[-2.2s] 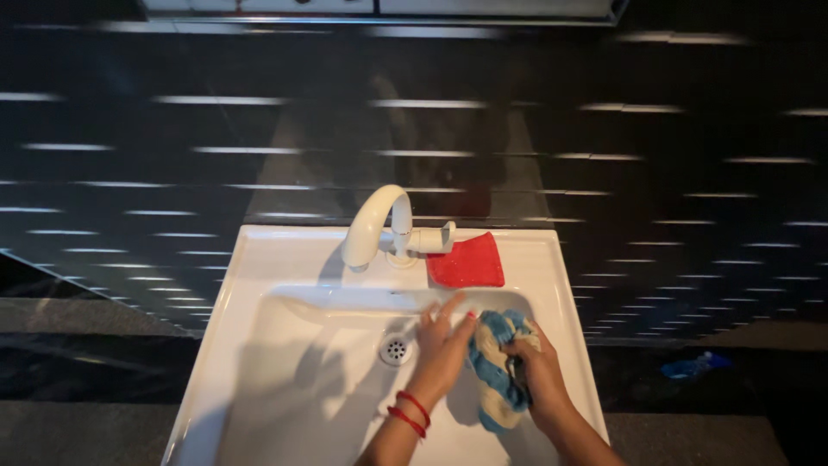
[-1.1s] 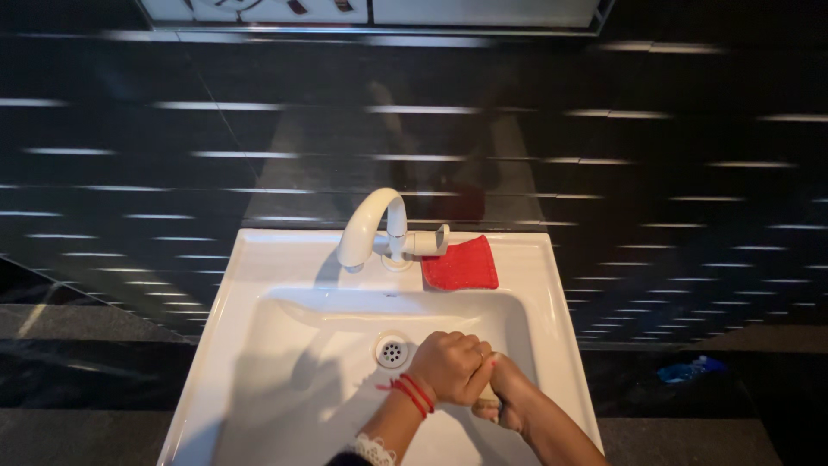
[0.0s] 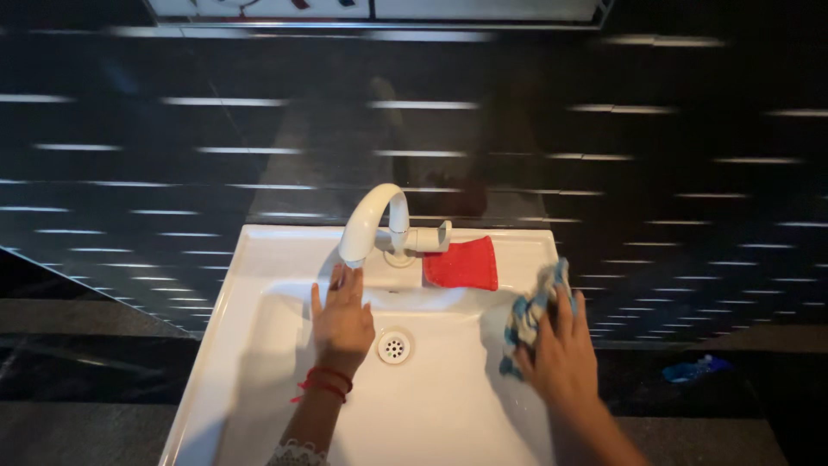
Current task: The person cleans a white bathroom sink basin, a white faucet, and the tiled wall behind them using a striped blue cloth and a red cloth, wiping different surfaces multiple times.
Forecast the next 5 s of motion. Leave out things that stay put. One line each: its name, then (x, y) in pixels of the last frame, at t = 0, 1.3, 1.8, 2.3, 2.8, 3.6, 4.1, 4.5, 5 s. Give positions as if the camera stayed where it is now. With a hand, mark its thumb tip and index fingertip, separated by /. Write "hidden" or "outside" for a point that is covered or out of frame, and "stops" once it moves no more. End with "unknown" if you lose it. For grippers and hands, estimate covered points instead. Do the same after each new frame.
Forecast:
blue and white striped cloth: (536, 318) (520, 291) (530, 337) (525, 283) (538, 374) (509, 293) (520, 365) (523, 363) (476, 350)
red cloth: (463, 264) (479, 252) stops
left hand: (367, 306)/(357, 267) (472, 307)/(486, 268) (478, 308)/(490, 267) (480, 311)/(499, 271) (491, 317)/(501, 276) (482, 327)/(474, 322) (483, 315)/(483, 287) (491, 298)/(492, 294) (460, 350)/(449, 327)
right hand: (517, 347)/(539, 301) (523, 313)/(528, 258) (525, 364)/(537, 301) (514, 304)/(531, 252) (526, 404)/(549, 333) (518, 327)/(510, 280) (528, 344)/(528, 332) (552, 339)/(524, 340) (501, 375)/(514, 318)

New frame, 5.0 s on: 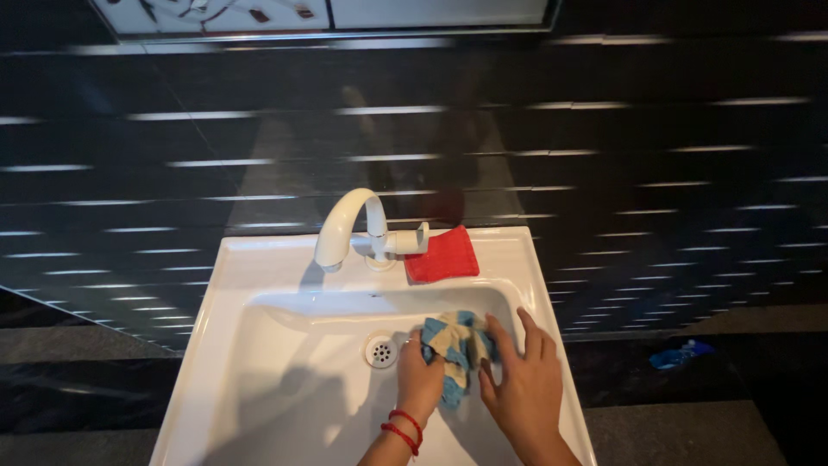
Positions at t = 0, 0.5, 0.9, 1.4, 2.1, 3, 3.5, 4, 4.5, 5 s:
blue and white striped cloth: (455, 349) (491, 295) (488, 293) (463, 317) (469, 307) (424, 377) (449, 333) (440, 416) (422, 411) (480, 344)
left hand: (439, 351)/(428, 329) (455, 341)/(465, 333) (453, 352)/(458, 347) (437, 329)/(434, 310) (438, 296)/(442, 272) (410, 355)/(418, 346) (409, 352)/(416, 345) (396, 354)/(398, 353) (394, 360)/(398, 357) (412, 355)/(414, 351)
right hand: (478, 371)/(487, 314) (503, 325)/(489, 287) (487, 322)/(476, 298) (468, 361)/(454, 317) (459, 348)/(453, 309) (434, 399)/(413, 375) (462, 361)/(445, 333) (460, 425)/(435, 426) (425, 428)/(403, 422) (473, 358)/(461, 347)

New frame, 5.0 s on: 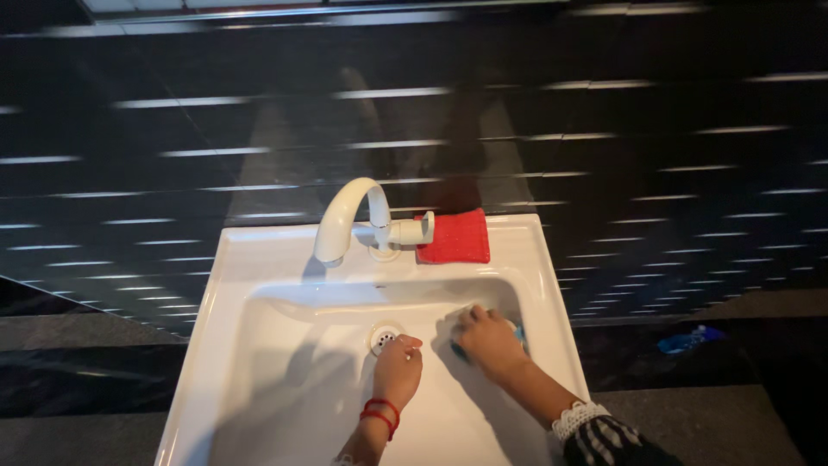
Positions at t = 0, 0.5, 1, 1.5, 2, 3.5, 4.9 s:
blue and white striped cloth: (485, 337) (428, 372) (425, 315) (467, 309) (461, 360) (503, 278) outside
left hand: (417, 349)/(418, 344) (424, 351)/(420, 340) (393, 348)/(399, 342) (404, 351)/(405, 343) (417, 360)/(422, 353) (473, 327)/(470, 317) (467, 420)/(472, 412)
right hand: (478, 351)/(466, 341) (451, 381)/(451, 331) (442, 364)/(416, 346) (456, 341)/(449, 321) (459, 399)/(459, 379) (508, 293)/(493, 274) outside/(490, 464)

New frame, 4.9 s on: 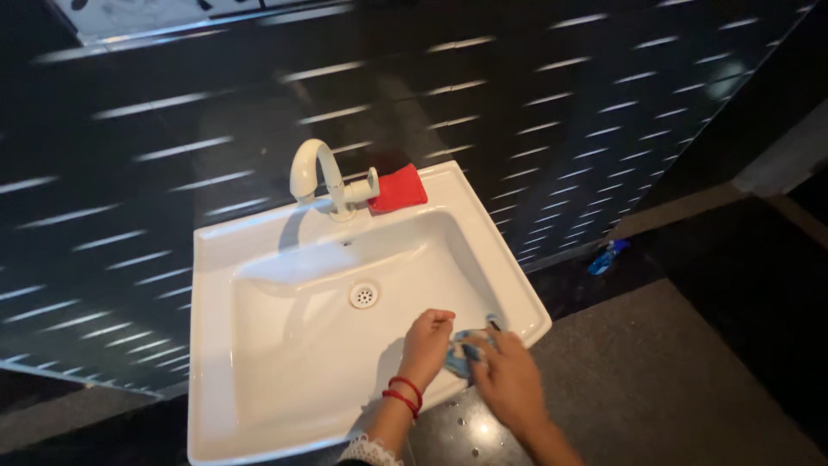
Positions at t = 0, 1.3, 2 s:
blue and white striped cloth: (468, 352) (488, 345) (515, 302)
left hand: (448, 324)/(452, 320) (479, 356)/(468, 353) (530, 338)/(500, 291)
right hand: (480, 359)/(472, 338) (491, 371)/(475, 335) (549, 311)/(538, 301)

